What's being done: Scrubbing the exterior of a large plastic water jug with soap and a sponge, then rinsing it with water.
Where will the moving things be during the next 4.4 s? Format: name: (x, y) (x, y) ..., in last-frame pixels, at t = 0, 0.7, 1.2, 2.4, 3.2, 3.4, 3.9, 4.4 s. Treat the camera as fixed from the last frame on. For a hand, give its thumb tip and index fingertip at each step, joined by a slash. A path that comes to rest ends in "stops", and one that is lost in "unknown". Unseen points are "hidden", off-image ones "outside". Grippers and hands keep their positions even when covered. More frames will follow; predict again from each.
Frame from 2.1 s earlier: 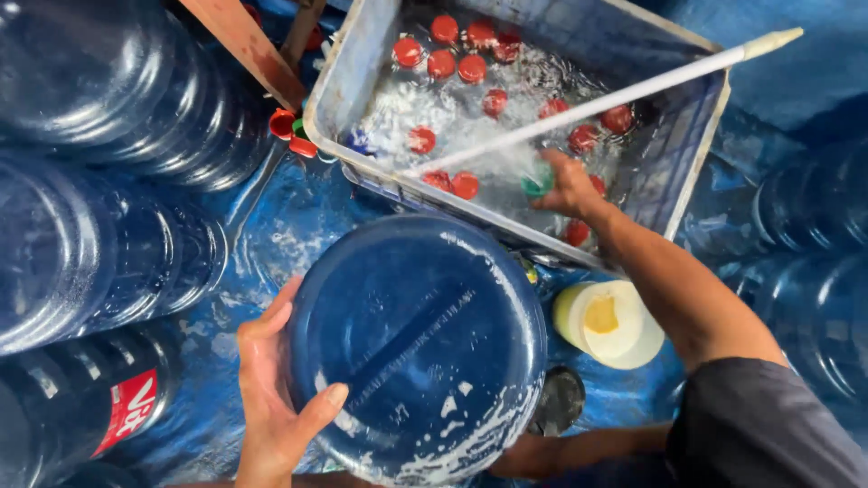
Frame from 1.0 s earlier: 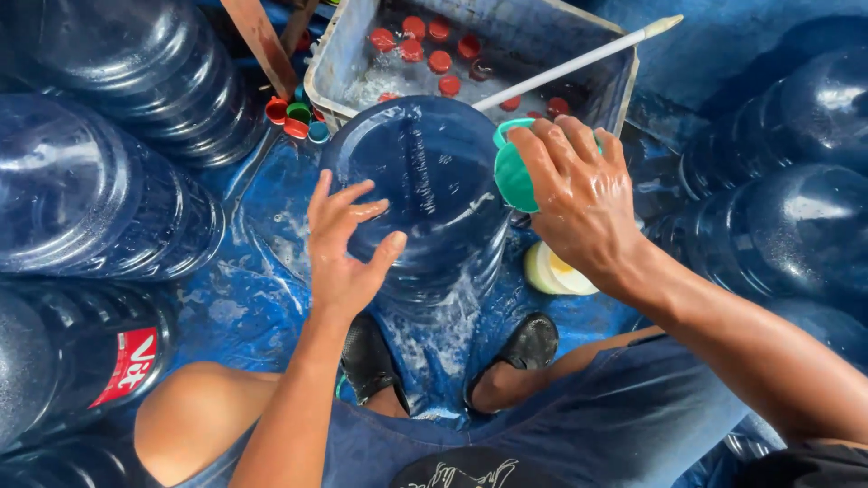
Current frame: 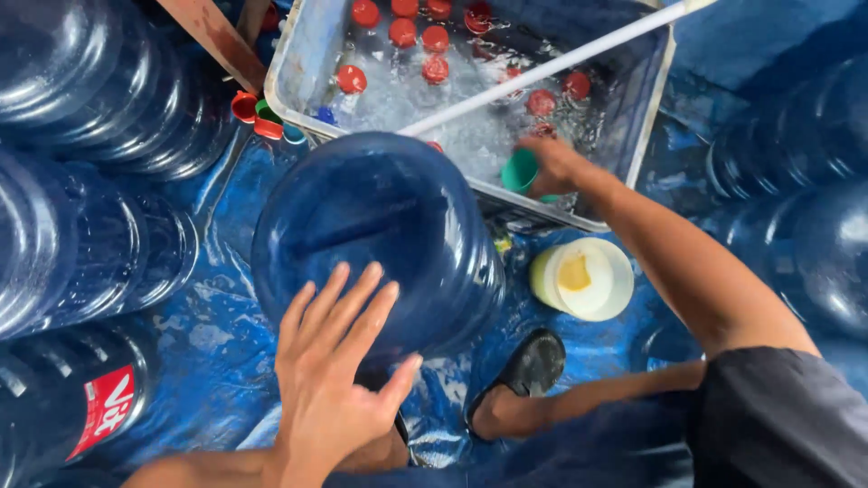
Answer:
large blue plastic water jug: (376, 247) (439, 272) (445, 208) (467, 203) (522, 243) (496, 236) (461, 141) (465, 112)
green plastic mug: (523, 171) (538, 146) (553, 145) (576, 109) (655, 71) (658, 48) (620, 93) (534, 108)
left hand: (412, 363)/(398, 291) (450, 405)/(446, 333) (451, 288)/(452, 237) (462, 297)/(464, 264) (360, 260)/(401, 252) (294, 202)/(335, 202) (433, 114)/(423, 89) (500, 80)/(485, 53)
right hand: (535, 196)/(521, 151) (527, 172)/(531, 119) (556, 177)/(546, 113) (570, 110)/(578, 58) (630, 98)/(695, 25) (655, 65)/(693, 1) (616, 118)/(630, 75) (535, 137)/(535, 94)

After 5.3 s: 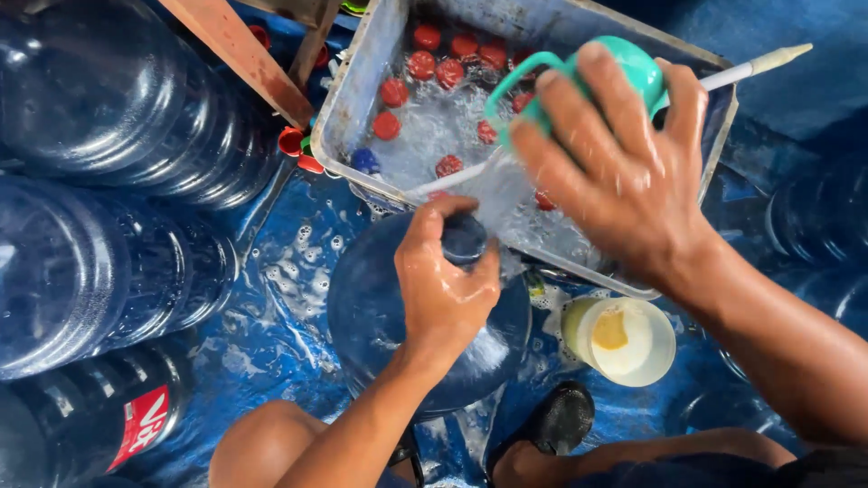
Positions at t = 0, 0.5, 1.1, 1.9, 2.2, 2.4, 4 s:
large blue plastic water jug: (430, 309) (438, 337) (446, 332) (437, 389) (440, 375) (438, 365) (432, 402)
green plastic mug: (597, 92) (580, 144) (562, 202) (573, 213) (546, 235) (555, 205) (598, 238)
long white-handled brush: (604, 122) (604, 122) (604, 122) (604, 122) (604, 122) (604, 122) (591, 154)
left hand: (487, 252)/(471, 205) (493, 319)/(502, 291) (519, 273)/(501, 243) (475, 399)/(495, 389) (464, 375)/(469, 343) (480, 343)/(478, 317) (478, 433)/(482, 417)
right hand: (548, 124)/(516, 119) (562, 245)/(542, 216) (536, 213)/(548, 154) (590, 244)/(572, 202) (555, 239)/(543, 217) (548, 238)/(545, 184) (552, 181)/(551, 160)

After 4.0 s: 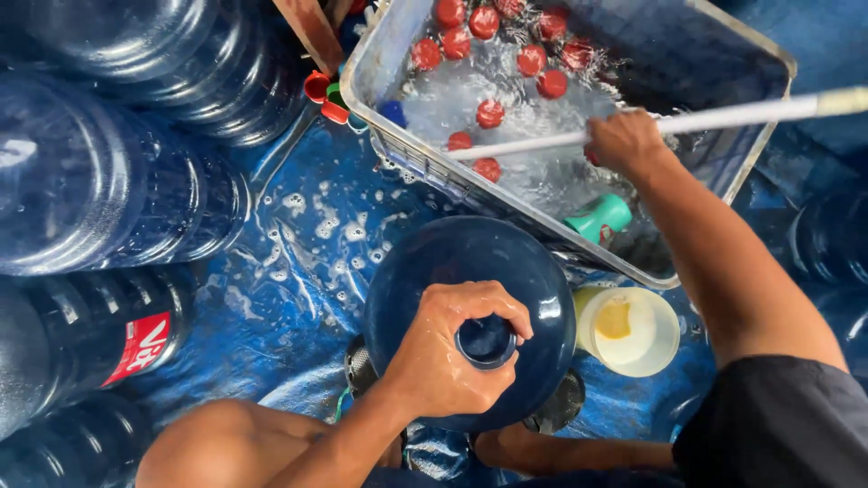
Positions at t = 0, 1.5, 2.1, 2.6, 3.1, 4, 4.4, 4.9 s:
large blue plastic water jug: (469, 323) (560, 481) (560, 459) (544, 420) (551, 436) (554, 461) (532, 442) (527, 439)
long white-handled brush: (651, 127) hidden outside outside outside outside outside outside
left hand: (511, 360)/(521, 343) outside/(713, 417) outside outside/(710, 477) outside (702, 442)/(693, 447) (679, 421)/(671, 406) (677, 424)/(663, 401)

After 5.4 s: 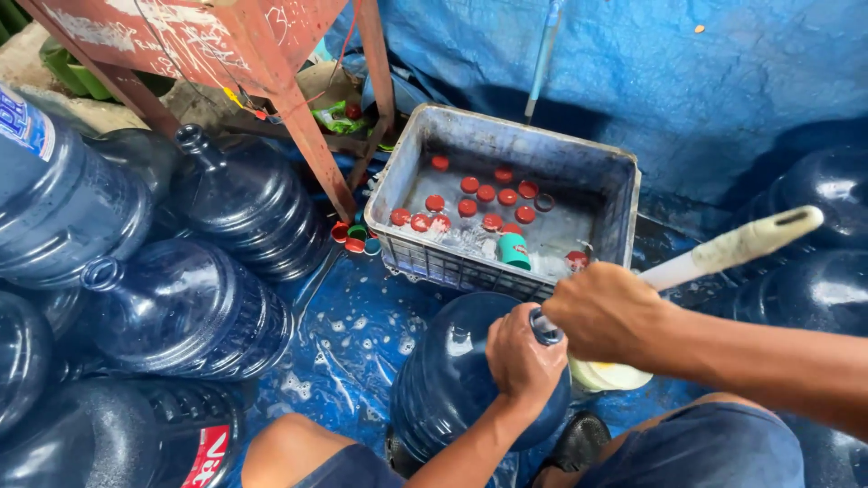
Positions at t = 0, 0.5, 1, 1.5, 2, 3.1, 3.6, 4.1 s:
large blue plastic water jug: (475, 375) (473, 374) (473, 371) (476, 370) (479, 379) (457, 370) (465, 369) (468, 377)
long white-handled brush: (610, 294) (612, 303) (599, 290) (604, 255) (600, 298) (609, 295) (600, 284) (606, 301)
left hand: (557, 332)/(543, 315) (546, 327)/(538, 317) (541, 329)/(526, 307) (547, 332)/(526, 303) (562, 359)/(550, 345) (556, 347)/(542, 323) (561, 332)/(542, 334) (585, 339)/(564, 329)
right hand: (580, 313)/(594, 316) (584, 328)/(584, 334) (576, 314)/(581, 333) (566, 289)/(587, 286) (564, 338)/(568, 327) (563, 332)/(563, 322) (550, 331)/(538, 332) (577, 338)/(558, 338)

